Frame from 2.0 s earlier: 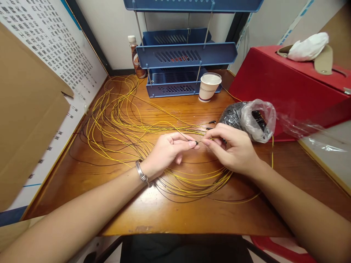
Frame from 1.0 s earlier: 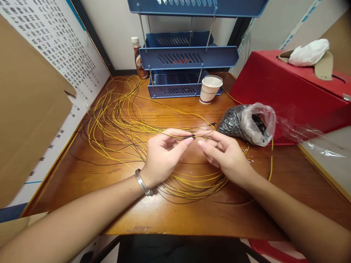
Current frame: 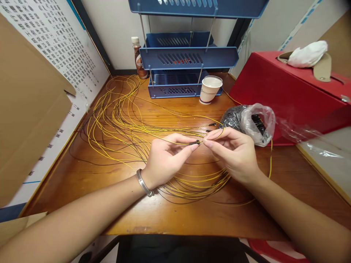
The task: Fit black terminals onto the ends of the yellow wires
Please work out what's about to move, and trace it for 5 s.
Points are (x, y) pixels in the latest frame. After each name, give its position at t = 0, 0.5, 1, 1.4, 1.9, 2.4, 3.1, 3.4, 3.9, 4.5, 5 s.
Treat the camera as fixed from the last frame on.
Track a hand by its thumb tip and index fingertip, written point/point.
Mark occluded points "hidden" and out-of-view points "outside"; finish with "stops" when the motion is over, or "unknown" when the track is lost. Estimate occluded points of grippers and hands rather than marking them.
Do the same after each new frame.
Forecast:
right hand: (203, 142)/(207, 142) (200, 144)/(207, 147) (199, 144)/(201, 140) (203, 143)/(206, 143) (197, 147)/(202, 145) (202, 142)/(205, 141) (197, 147)/(201, 145) (205, 141)/(204, 141) (200, 144)/(204, 144) (202, 142)/(202, 137) (205, 141)/(207, 139)

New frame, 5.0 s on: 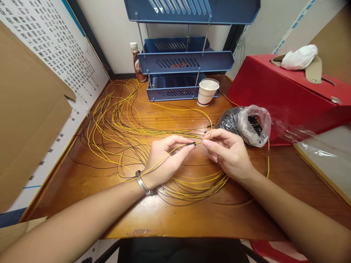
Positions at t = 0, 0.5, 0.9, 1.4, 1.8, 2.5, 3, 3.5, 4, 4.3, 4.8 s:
yellow and brown wire pair: (200, 143) (199, 144) (200, 145) (204, 145) (201, 145) (201, 141) (204, 148) (202, 150) (201, 142) (202, 139) (203, 137)
left hand: (194, 148)/(193, 144) (194, 149)/(195, 146) (195, 149)/(194, 146) (195, 148)/(194, 146) (194, 148)/(193, 144) (194, 146)/(192, 145) (195, 151)/(193, 151) (196, 152)/(194, 153) (194, 151)/(193, 152) (193, 149)/(192, 150) (190, 144)/(189, 142)
right hand: (203, 143)/(204, 141) (196, 148)/(201, 146) (203, 145)/(203, 141) (212, 145)/(217, 142) (202, 136)/(202, 137) (205, 135)/(205, 137) (215, 121)/(205, 120) (206, 131)/(198, 132) (183, 106)/(183, 106) (197, 93)/(197, 93) (215, 120)/(224, 119)

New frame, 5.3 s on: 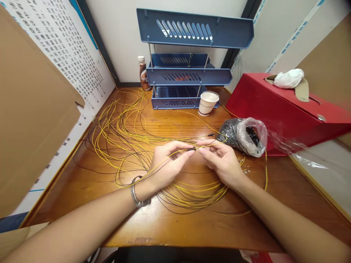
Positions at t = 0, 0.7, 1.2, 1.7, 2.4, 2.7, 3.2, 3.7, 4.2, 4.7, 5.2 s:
small black terminal sleeve: (192, 149) (194, 151) (192, 150) (193, 151) (191, 148) (192, 149) (191, 148) (193, 152) (192, 150) (191, 146) (186, 140)
yellow and brown wire pair: (201, 148) (201, 150) (199, 149) (200, 149) (200, 147) (200, 147) (199, 147) (200, 150) (200, 149) (198, 145) (191, 138)
left hand: (193, 152)/(194, 149) (195, 154)/(195, 151) (194, 152)/(194, 149) (195, 154)/(195, 151) (195, 151)/(192, 148) (194, 151)/(192, 149) (194, 152)/(193, 149) (196, 155)/(195, 153) (195, 152)/(193, 149) (192, 148)/(191, 146) (188, 142)/(185, 140)
right hand: (199, 149)/(196, 146) (197, 151)/(198, 152) (201, 149)/(204, 151) (195, 152)/(200, 155) (205, 145)/(206, 145) (204, 145)/(205, 147) (201, 149)/(202, 151) (196, 153)/(197, 153) (202, 147)/(204, 150) (199, 146)/(201, 150) (190, 133)/(195, 138)

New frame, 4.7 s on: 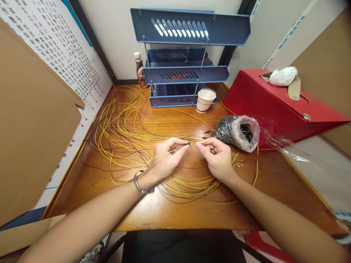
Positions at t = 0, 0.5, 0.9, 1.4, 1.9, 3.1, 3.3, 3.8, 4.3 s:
small black terminal sleeve: (188, 144) (183, 139) stops
yellow and brown wire pair: (194, 143) (188, 137) stops
left hand: (189, 146)/(188, 144) (185, 140)/(183, 139) (186, 141)/(184, 139) stops
right hand: (195, 145)/(197, 148) (187, 132)/(192, 137) (188, 136)/(192, 141) (188, 137)/(192, 140) (191, 136)/(196, 140) (188, 137)/(192, 143) (189, 137)/(191, 140) (191, 134)/(194, 140) (188, 138)/(190, 141)

